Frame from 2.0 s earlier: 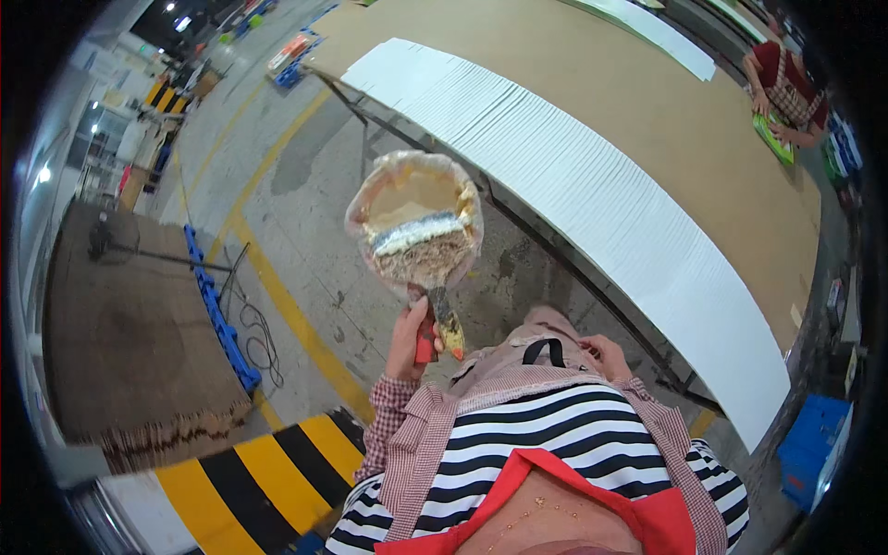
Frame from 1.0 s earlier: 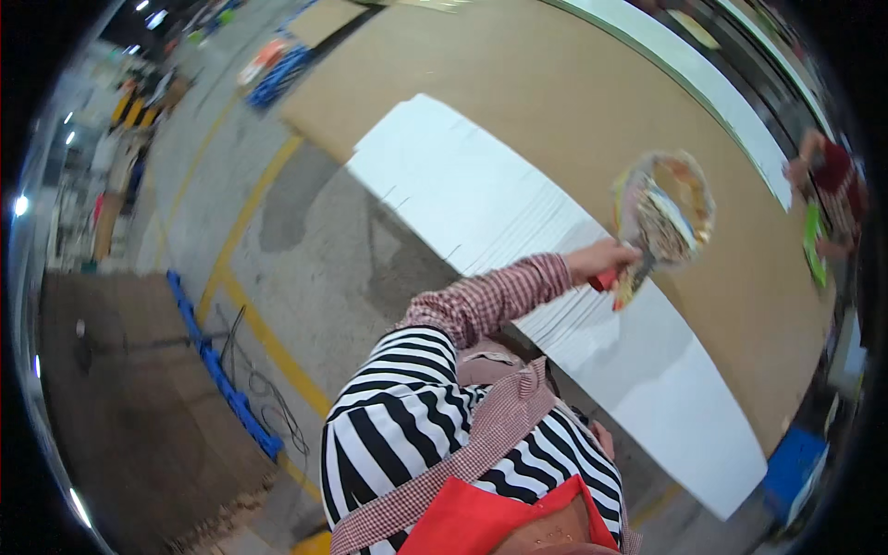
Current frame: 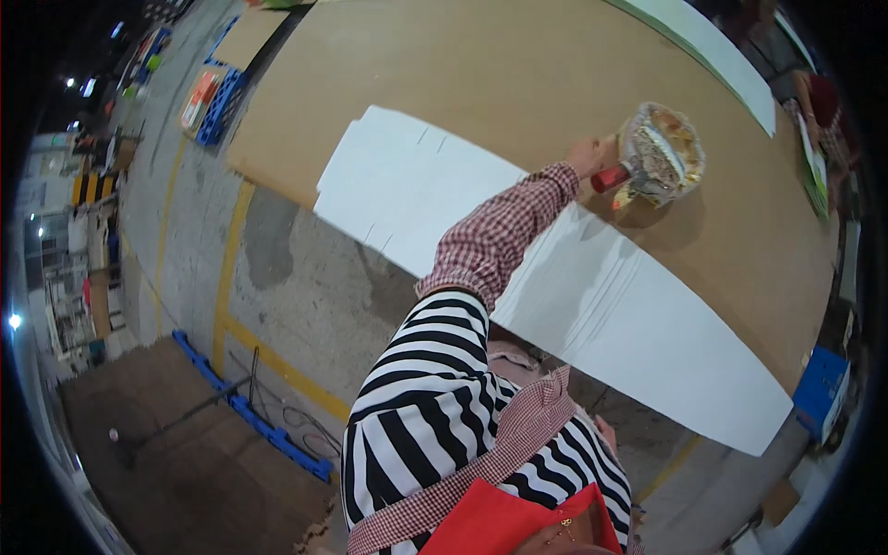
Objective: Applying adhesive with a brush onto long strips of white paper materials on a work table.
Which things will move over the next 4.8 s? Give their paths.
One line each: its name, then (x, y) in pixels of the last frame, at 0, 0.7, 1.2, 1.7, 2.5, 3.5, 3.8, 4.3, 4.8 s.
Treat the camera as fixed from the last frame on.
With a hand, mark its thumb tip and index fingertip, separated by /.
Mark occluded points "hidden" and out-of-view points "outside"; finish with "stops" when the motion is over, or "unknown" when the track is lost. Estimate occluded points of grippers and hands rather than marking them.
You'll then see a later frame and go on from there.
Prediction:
fanned stack of white paper sheets: (569, 275) (525, 255) (503, 240) (498, 240) (505, 246) (575, 278) stops
left hand: (615, 149)/(609, 162) (421, 262)/(426, 270) (445, 257)/(446, 266) (449, 255)/(451, 263) (437, 260)/(440, 262) (446, 260)/(443, 258) stops
right hand: (583, 435)/(591, 417) (488, 158)/(499, 133) (468, 137)/(474, 132) (461, 133)/(467, 117) (461, 142)/(488, 121) (481, 294)/(486, 260) unknown

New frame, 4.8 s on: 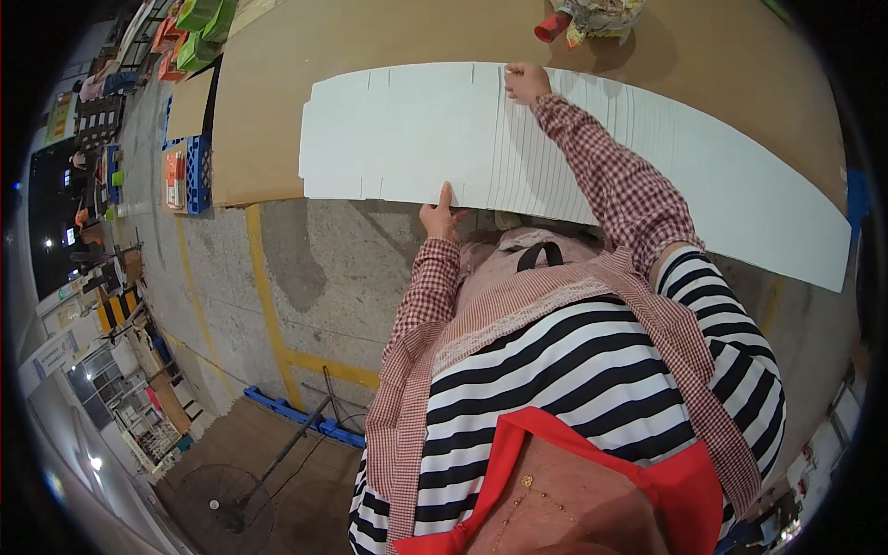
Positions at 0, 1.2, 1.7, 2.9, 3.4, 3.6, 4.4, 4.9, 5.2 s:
wide glue brush: (586, 21) (586, 21) (586, 21) (586, 21) (586, 21) (586, 21) outside outside outside
fanned stack of white paper sheets: (572, 150) (571, 153) (591, 152) (602, 157) (608, 149) (607, 153) (612, 147) stops
right hand: (501, 72)/(502, 67) (501, 70)/(506, 74) (550, 218)/(550, 216) (582, 196)/(591, 208) (589, 195)/(595, 206) (593, 191)/(603, 199) outside outside outside

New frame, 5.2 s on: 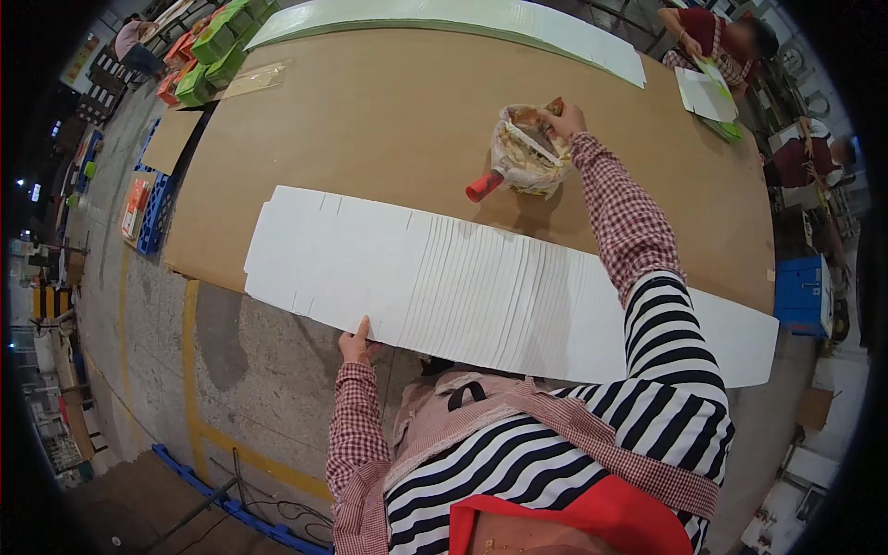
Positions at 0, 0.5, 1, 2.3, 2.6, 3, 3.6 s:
wide glue brush: (542, 126) (552, 112) (543, 115) (543, 113) (547, 105) (545, 92) (550, 181)
left hand: (367, 318)/(364, 322) (366, 319)/(364, 322) (366, 317)/(362, 319) (359, 313)/(358, 318) (354, 309)/(352, 313) (353, 297)/(351, 302) (357, 292)/(354, 293)
right hand: (538, 111)/(550, 111) (554, 83)/(565, 92) (548, 82)/(554, 82) (557, 80)/(563, 88) (584, 86)/(569, 93) (587, 79)/(568, 87) (608, 163)/(598, 163)

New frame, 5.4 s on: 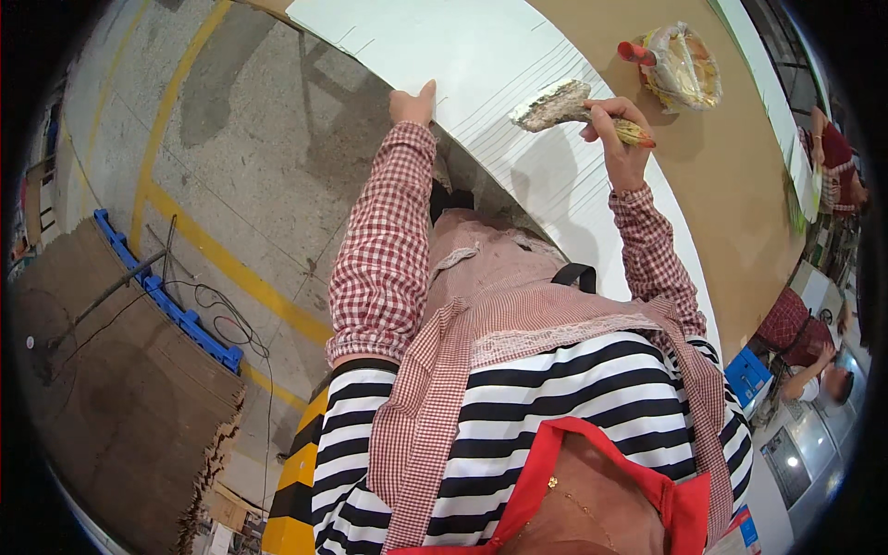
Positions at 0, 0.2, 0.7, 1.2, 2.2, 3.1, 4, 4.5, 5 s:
wide glue brush: (566, 110) (563, 108) (535, 86) (604, 192) (608, 162) (556, 104) (599, 140) (568, 112) (557, 79)
left hand: (434, 86)/(402, 96) (434, 85)/(399, 96) (430, 85)/(400, 92) (417, 84)/(388, 92) (406, 78)/(376, 87) (421, 86)/(393, 93) (424, 87)/(396, 94) (429, 88)/(400, 97) (431, 87)/(402, 96)
right hand: (598, 110)/(592, 112) (594, 109)/(588, 110) (545, 86)/(551, 90) (614, 183)/(619, 192) (631, 174)/(631, 179) (579, 106)/(582, 110) (621, 138)/(625, 142) (584, 102)/(592, 107) (585, 78)/(589, 83)

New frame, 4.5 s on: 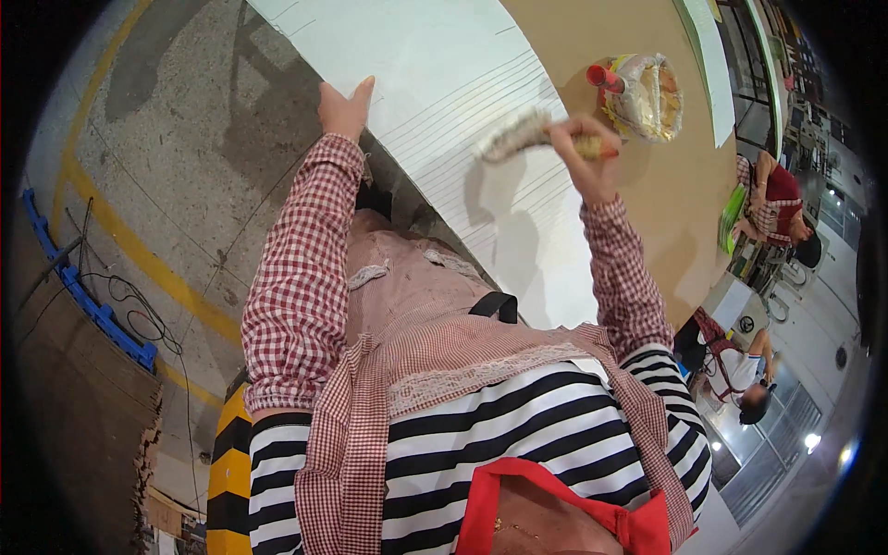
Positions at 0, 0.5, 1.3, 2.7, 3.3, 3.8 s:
wide glue brush: (529, 136) (525, 98) (523, 87) (521, 84) (509, 81) (497, 101)
right hand: (551, 129)/(556, 135) (557, 103)/(558, 109) (557, 93)/(556, 96) (548, 81)/(550, 89) (536, 87)/(540, 92) (513, 103)/(523, 110)

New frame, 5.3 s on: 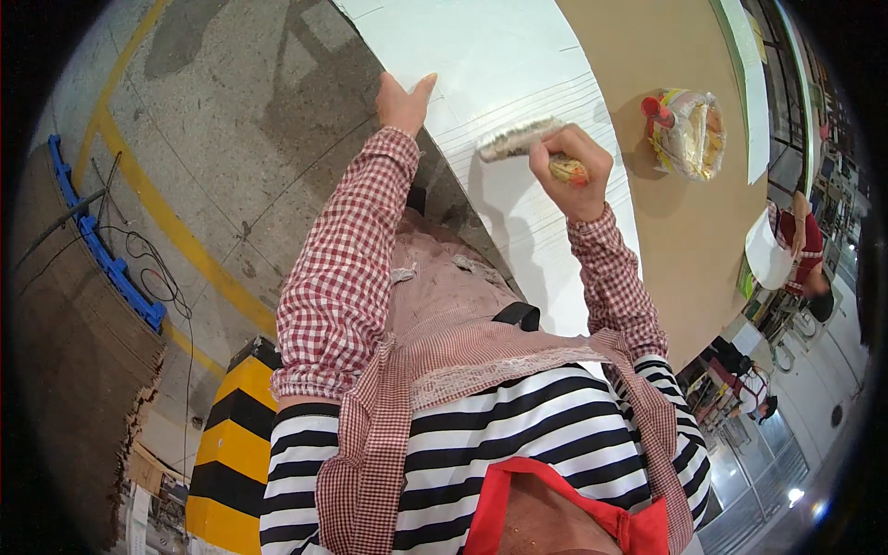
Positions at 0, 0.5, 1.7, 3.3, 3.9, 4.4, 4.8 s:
wide glue brush: (527, 143) (538, 123) (536, 149) (563, 244) (658, 213) (592, 177) (614, 190)
left hand: (435, 80)/(394, 80) (435, 81)/(396, 79) (449, 140)/(434, 140) (451, 171)/(447, 176) (424, 152)/(418, 147) (442, 155)/(437, 148) (438, 158)/(435, 146)
right hand: (534, 142)/(546, 147) (555, 139)/(562, 142) (544, 162)/(554, 165) (574, 255)/(578, 257) (702, 244)/(692, 231) (613, 185)/(618, 186) (646, 201)/(644, 201)

